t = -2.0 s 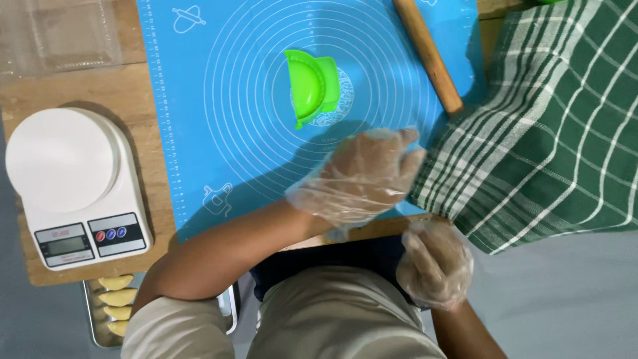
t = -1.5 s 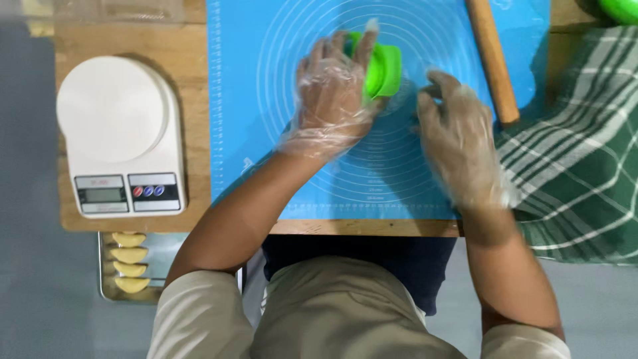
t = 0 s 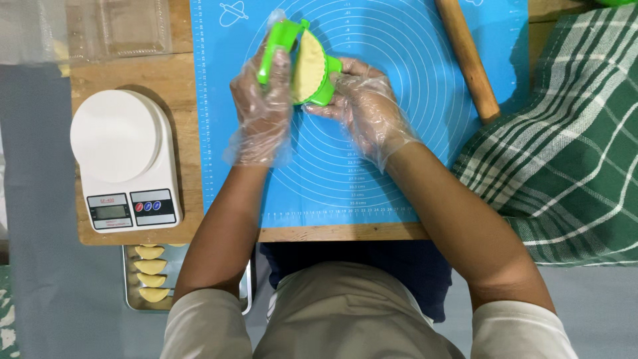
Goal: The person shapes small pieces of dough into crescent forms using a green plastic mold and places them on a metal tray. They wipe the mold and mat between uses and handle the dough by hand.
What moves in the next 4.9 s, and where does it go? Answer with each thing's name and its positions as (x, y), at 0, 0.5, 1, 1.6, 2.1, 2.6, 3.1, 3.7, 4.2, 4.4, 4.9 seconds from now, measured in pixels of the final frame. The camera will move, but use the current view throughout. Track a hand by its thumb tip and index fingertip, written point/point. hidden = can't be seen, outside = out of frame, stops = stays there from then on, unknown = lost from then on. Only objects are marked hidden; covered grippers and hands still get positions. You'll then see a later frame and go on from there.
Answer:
green plastic dumpling mold: (297, 62) (294, 55) (295, 41) (281, 53) (350, 42) (311, 45) (310, 43) (313, 43) (312, 40) stops
crescent dough dumpling: (309, 66) (310, 61) (303, 52) (291, 70) (98, 241) (93, 324) (166, 277) (165, 259) (160, 261) (159, 261) (154, 263)
left hand: (283, 52)/(275, 33) (255, 43)/(238, 29) (306, 64)/(288, 38) (300, 83)/(282, 68) (66, 261)/(82, 253) (105, 317)/(81, 310) (163, 273)/(157, 272) (160, 255)/(155, 255) (153, 257)/(147, 257) (152, 256)/(146, 256) (149, 259)/(141, 257)
right hand: (333, 70)/(321, 62) (335, 63)/(333, 54) (328, 67)/(328, 49) (319, 73)/(320, 57) (336, 54)/(337, 42) (347, 70)/(347, 60) (351, 71)/(351, 61) (352, 66)/(353, 57) stops

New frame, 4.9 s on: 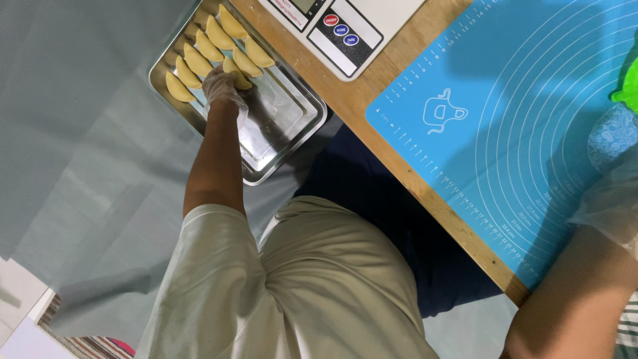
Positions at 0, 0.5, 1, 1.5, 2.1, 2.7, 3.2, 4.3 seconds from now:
green plastic dumpling mold: (629, 86) (629, 84) (631, 83) (634, 82) (633, 84) (630, 84) (637, 79) outside
left hand: (235, 65)/(230, 55) (229, 55)/(225, 48) (231, 58)/(227, 53) (233, 46)/(224, 43) (234, 54)/(225, 57) (234, 81)/(224, 72) (246, 87)/(231, 76) (629, 27)/outside
right hand: (628, 154)/outside (624, 155)/(633, 148) (625, 155)/(635, 148) (623, 157)/(632, 150) (620, 156)/(629, 149) (622, 147)/(631, 140) (633, 135)/outside outside

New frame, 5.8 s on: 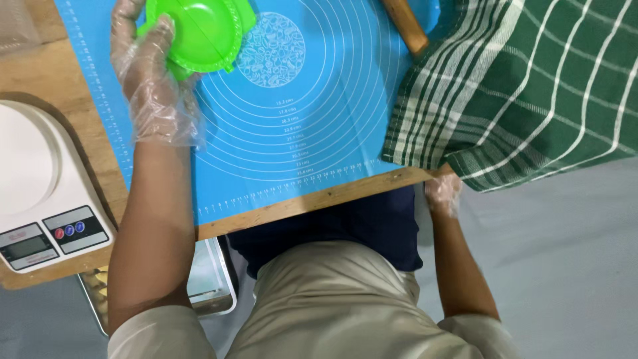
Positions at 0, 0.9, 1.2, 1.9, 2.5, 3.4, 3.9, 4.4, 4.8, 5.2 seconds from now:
green plastic dumpling mold: (197, 30) (209, 27) (202, 21) (200, 21) outside (184, 16) outside outside outside (156, 2)
white paper tissue: hidden hidden hidden (424, 174) (447, 92) outside outside outside (123, 28) outside
left hand: (167, 21)/outside (184, 21)/outside (176, 19)/outside (173, 15)/outside outside (117, 4)/outside outside outside outside outside
right hand: (428, 151)/(429, 149) (413, 121)/(409, 120) (422, 132)/(417, 131) (436, 164)/(432, 153) (493, 118)/(433, 111) outside outside outside (154, 29)/(121, 12) outside

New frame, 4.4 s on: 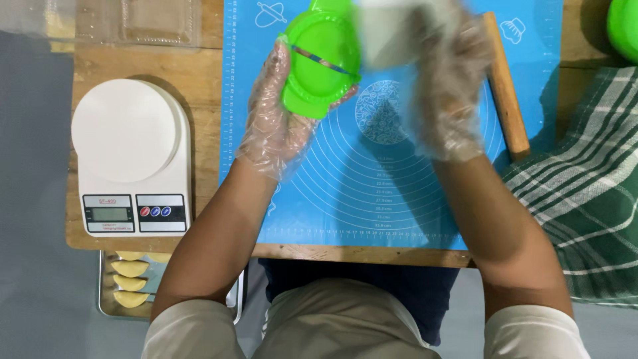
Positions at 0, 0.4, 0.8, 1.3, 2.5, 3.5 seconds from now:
green plastic dumpling mold: (321, 60) (334, 60) (331, 71) (317, 72) (304, 98) (298, 80)
white paper tissue: (391, 32) (306, 84) (389, 28) (380, 34) (311, 63) (357, 63)
left hand: (276, 47)/(308, 32) (287, 49)/(321, 47) (284, 54)/(318, 45) (274, 49)/(298, 46) (282, 63)/(301, 45) (256, 56)/(276, 44)
right hand: (422, 25)/(414, 25) (326, 91)/(315, 75) (396, 33)/(397, 14) (379, 53)/(374, 31) (334, 68)/(304, 47) (367, 75)/(365, 46)

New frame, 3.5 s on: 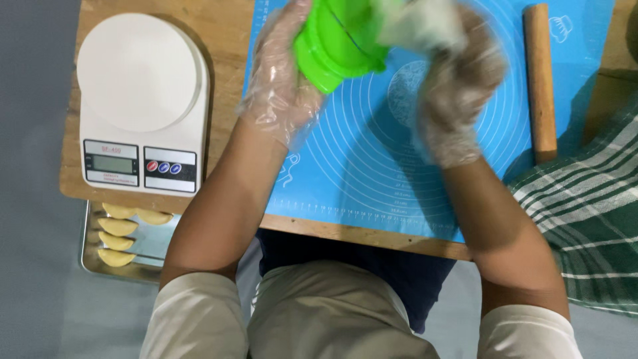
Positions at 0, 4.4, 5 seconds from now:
green plastic dumpling mold: (345, 35) (281, 125) (324, 91)
left hand: outside (273, 125)/(262, 110) (308, 74)/(297, 53)
right hand: (426, 41)/(434, 5) (356, 36)/(361, 32) (481, 48)/(473, 32)

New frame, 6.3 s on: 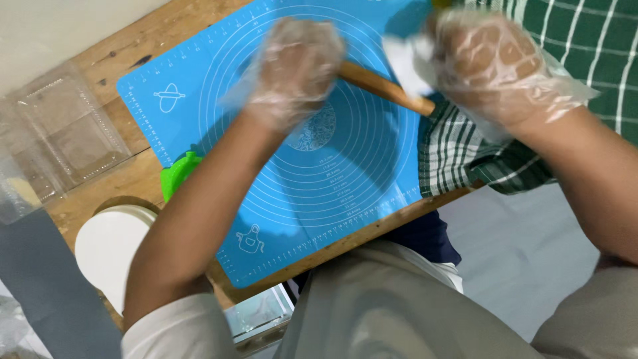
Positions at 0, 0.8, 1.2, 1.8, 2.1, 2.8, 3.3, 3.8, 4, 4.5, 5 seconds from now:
white paper tissue: (409, 63) (385, 175) (375, 220) (393, 184) (404, 164) (340, 159) (346, 123) (314, 134) (334, 139) (294, 178) (316, 227)
wooden rolling pin: (369, 81) (157, 92) (150, 156) (206, 169) (249, 170) (308, 181) (324, 159) (325, 136) (333, 144) (290, 161) (238, 160)
left hand: (321, 42)/(319, 44) (89, 170)/(94, 168) (69, 211)/(74, 204) (127, 221)/(136, 193) (178, 210)/(182, 189) (282, 241)/(283, 231) (306, 219)/(290, 205) (305, 208)/(282, 194) (313, 213)/(306, 198) (257, 186)/(260, 168) (195, 135)/(222, 121)
right hand: (427, 48)/(429, 53) (357, 53)/(365, 55) (380, 186)/(376, 180) unknown

